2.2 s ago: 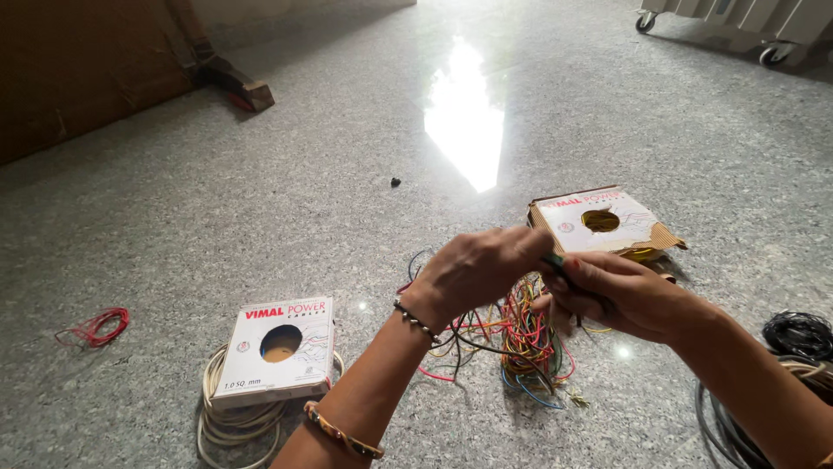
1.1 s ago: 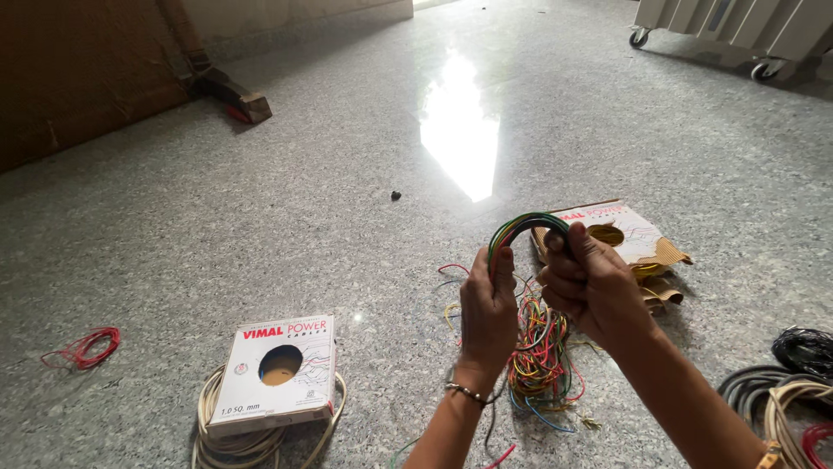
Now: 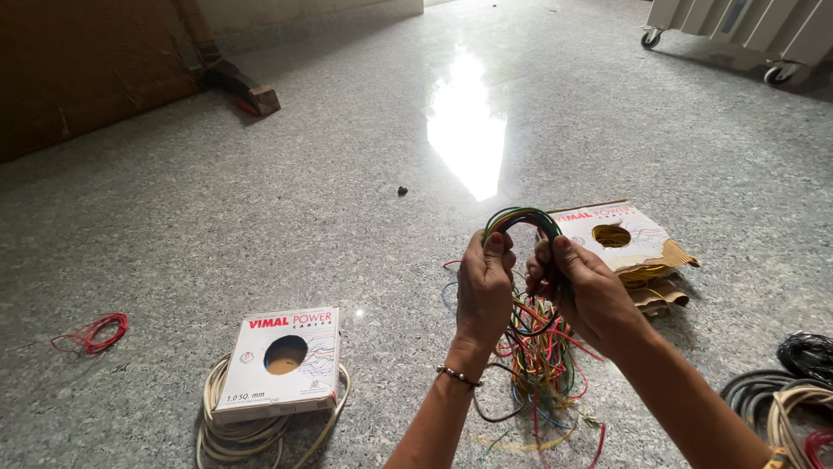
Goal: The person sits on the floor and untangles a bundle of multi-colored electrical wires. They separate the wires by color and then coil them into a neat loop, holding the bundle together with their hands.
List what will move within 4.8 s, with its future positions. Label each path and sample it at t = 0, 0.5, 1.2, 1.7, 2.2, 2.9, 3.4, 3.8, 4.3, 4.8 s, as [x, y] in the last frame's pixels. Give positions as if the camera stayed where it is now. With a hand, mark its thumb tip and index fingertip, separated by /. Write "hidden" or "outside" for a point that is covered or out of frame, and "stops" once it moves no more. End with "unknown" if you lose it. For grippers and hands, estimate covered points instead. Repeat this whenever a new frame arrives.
bundle of multi-colored electrical wires: [523, 241] [530, 243] [523, 252] [519, 244] [510, 246] [533, 247] [533, 269] [531, 277] [537, 252] [534, 251]
left hand: [495, 232]/[510, 250] [505, 245]/[520, 260] [556, 281]/[532, 267] [542, 274]/[534, 277] [527, 272]/[530, 265] [522, 259]/[520, 268] [510, 270]/[505, 270] [536, 277]/[520, 286] [545, 264]/[532, 246] [535, 241]/[528, 243]
right hand: [564, 237]/[541, 256] [575, 240]/[543, 246] [575, 233]/[537, 231] [566, 232]/[527, 233] [541, 245]/[521, 235] [586, 206]/[541, 228] [513, 268]/[516, 264] [525, 238]/[518, 263] [569, 194]/[577, 243] [568, 200]/[560, 244]

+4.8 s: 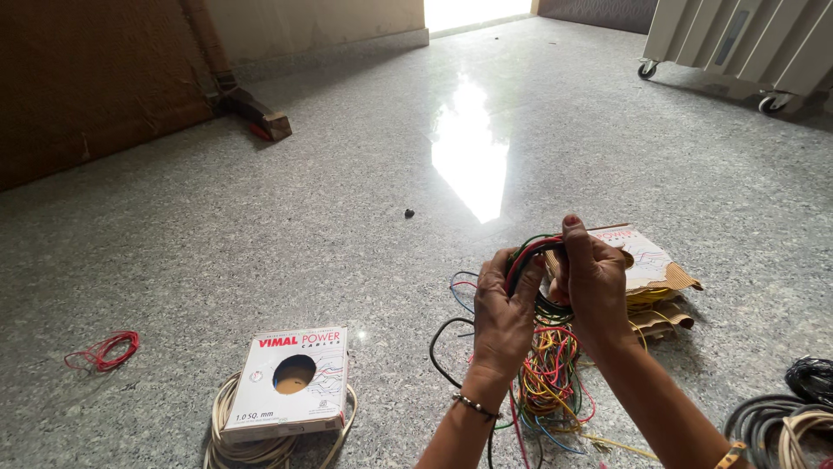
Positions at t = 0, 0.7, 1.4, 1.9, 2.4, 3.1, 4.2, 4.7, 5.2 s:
bundle of multi-colored electrical wires: [541, 270] [543, 272] [541, 267] [489, 256] [488, 246] [524, 249] [536, 256] [542, 261] [536, 275]
left hand: [543, 260]/[535, 262] [510, 249]/[546, 267] [545, 264]/[536, 274] [463, 242]/[482, 251] [464, 239]/[475, 249] [515, 245]/[526, 247] [520, 247]/[506, 244] [540, 257]/[537, 241] [504, 258]/[511, 251]
right hand: [574, 221]/[567, 264] [577, 228]/[553, 264] [574, 229]/[562, 276] [528, 263]/[532, 260] [503, 313]/[507, 313] [525, 274]/[521, 254] [523, 247]/[527, 247] [530, 230]/[536, 249] [526, 256]/[541, 269]

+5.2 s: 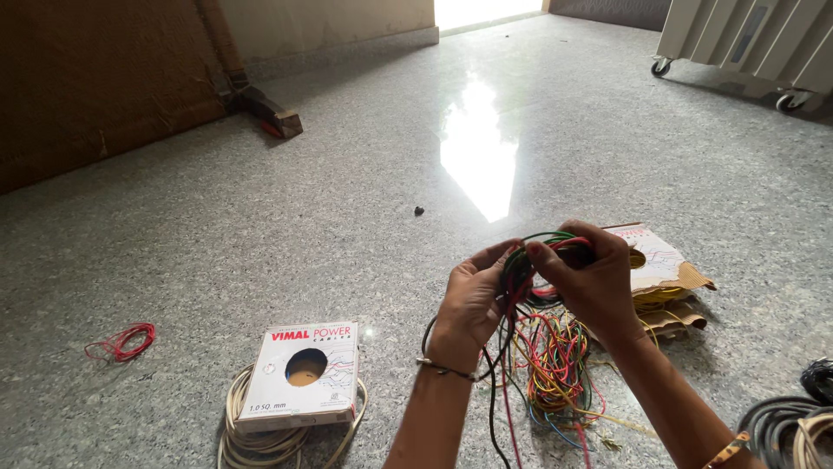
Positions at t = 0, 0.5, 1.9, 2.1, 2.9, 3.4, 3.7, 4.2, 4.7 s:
bundle of multi-colored electrical wires: [543, 268] [554, 248] [569, 245] [568, 247] [549, 290] [569, 286] [558, 290] [559, 281] [550, 276]
left hand: [512, 252]/[518, 245] [516, 242]/[516, 238] [566, 256]/[554, 235] [548, 263]/[541, 241] [527, 285]/[530, 239] [553, 293]/[550, 212] [583, 339]/[550, 250] [581, 295]/[562, 269] [555, 268]/[553, 270]
right hand: [533, 249]/[548, 262] [568, 204]/[573, 225] [588, 210]/[591, 238] [584, 221]/[577, 240] [548, 267]/[541, 279] [561, 259]/[562, 267] [575, 245]/[570, 251] [594, 236]/[582, 267] [584, 228]/[569, 255]

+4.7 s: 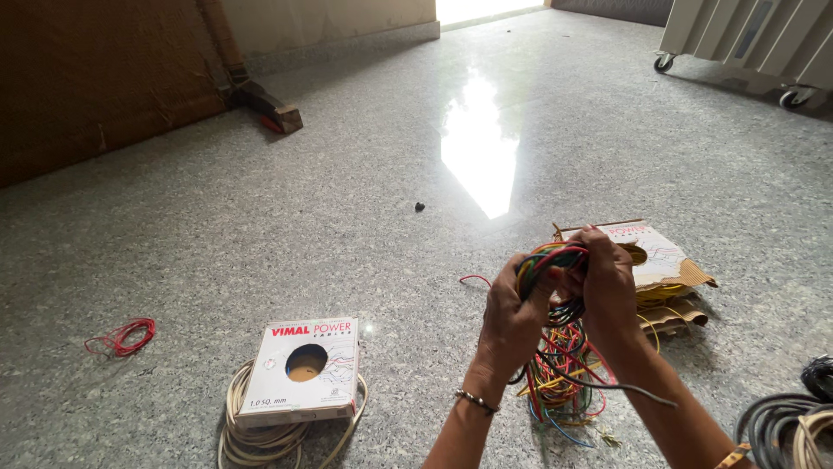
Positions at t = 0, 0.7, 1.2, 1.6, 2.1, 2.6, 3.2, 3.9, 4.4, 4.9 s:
bundle of multi-colored electrical wires: [554, 278] [559, 287] [562, 291] [559, 289] [577, 282] [607, 264] [589, 276] [565, 293] [579, 287] [584, 286]
left hand: [559, 270]/[557, 272] [552, 270]/[556, 267] [572, 283]/[558, 271] [565, 339]/[546, 276] [533, 347]/[510, 300] [494, 346]/[505, 334] [494, 345]/[505, 316] [567, 341]/[536, 243] [528, 316]/[534, 319] [491, 260]/[532, 312]
right hand: [589, 229]/[573, 256] [619, 211]/[563, 235] [565, 243]/[566, 269] [570, 238]/[562, 244] [580, 231]/[586, 248] [616, 204]/[617, 224] [589, 229]/[595, 246] [554, 253]/[568, 266] [572, 241]/[573, 243] [579, 234]/[581, 247]

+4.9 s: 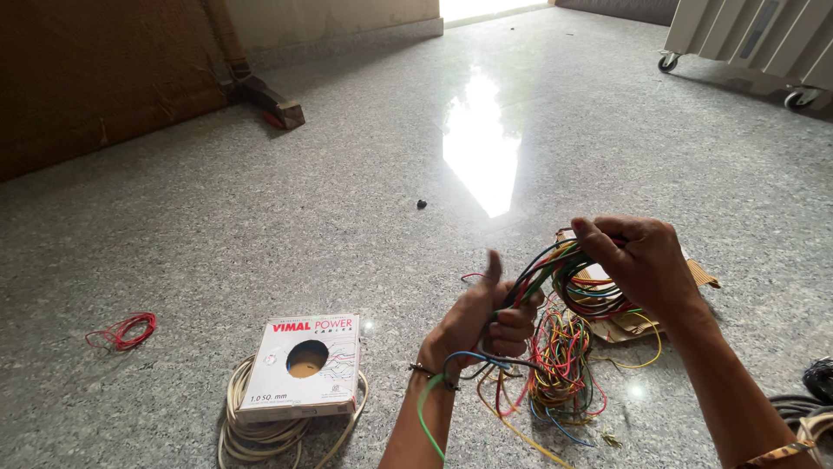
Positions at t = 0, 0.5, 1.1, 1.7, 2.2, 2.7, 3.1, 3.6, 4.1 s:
bundle of multi-colored electrical wires: [583, 279] [592, 274] [582, 262] [568, 261] [562, 285] [560, 302] [562, 277] stops
left hand: [490, 252]/[530, 305] [529, 284]/[528, 295] [545, 269]/[557, 260] [562, 268]/[554, 269] [550, 278]/[539, 274] [561, 279]/[545, 266] [572, 291]/[550, 229] [576, 277]/[561, 272] [547, 310]/[530, 246]
right hand: [578, 227]/[580, 240] [592, 225]/[592, 233] [618, 196]/[624, 245] [621, 225]/[596, 259] [615, 210]/[566, 228] [550, 246]/[557, 275] [576, 233]/[572, 261] [582, 231]/[569, 258] [593, 223]/[602, 265]

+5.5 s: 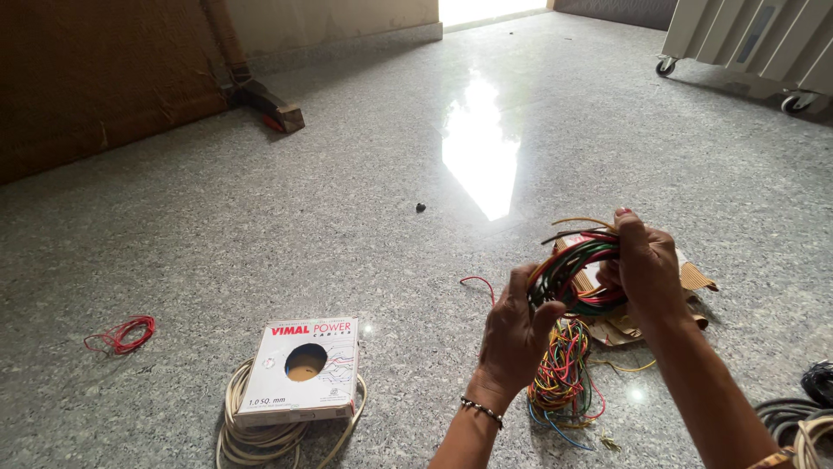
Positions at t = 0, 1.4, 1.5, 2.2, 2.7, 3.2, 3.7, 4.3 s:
bundle of multi-colored electrical wires: [579, 272] [558, 297] [561, 302] [569, 290] [576, 286] [566, 292] [551, 317] [549, 310]
left hand: [565, 302]/[543, 264] [556, 288]/[557, 275] [561, 295]/[560, 281] [518, 278]/[545, 313] [554, 302]/[567, 328] [560, 342]/[558, 346] [524, 301]/[535, 321] [567, 320]/[560, 308]
right hand: [623, 208]/[619, 251] [549, 248]/[540, 255] [545, 244]/[549, 272] [577, 229]/[581, 260] [588, 224]/[590, 252] [575, 235]/[574, 259] [549, 255]/[543, 282] [551, 246]/[547, 271]

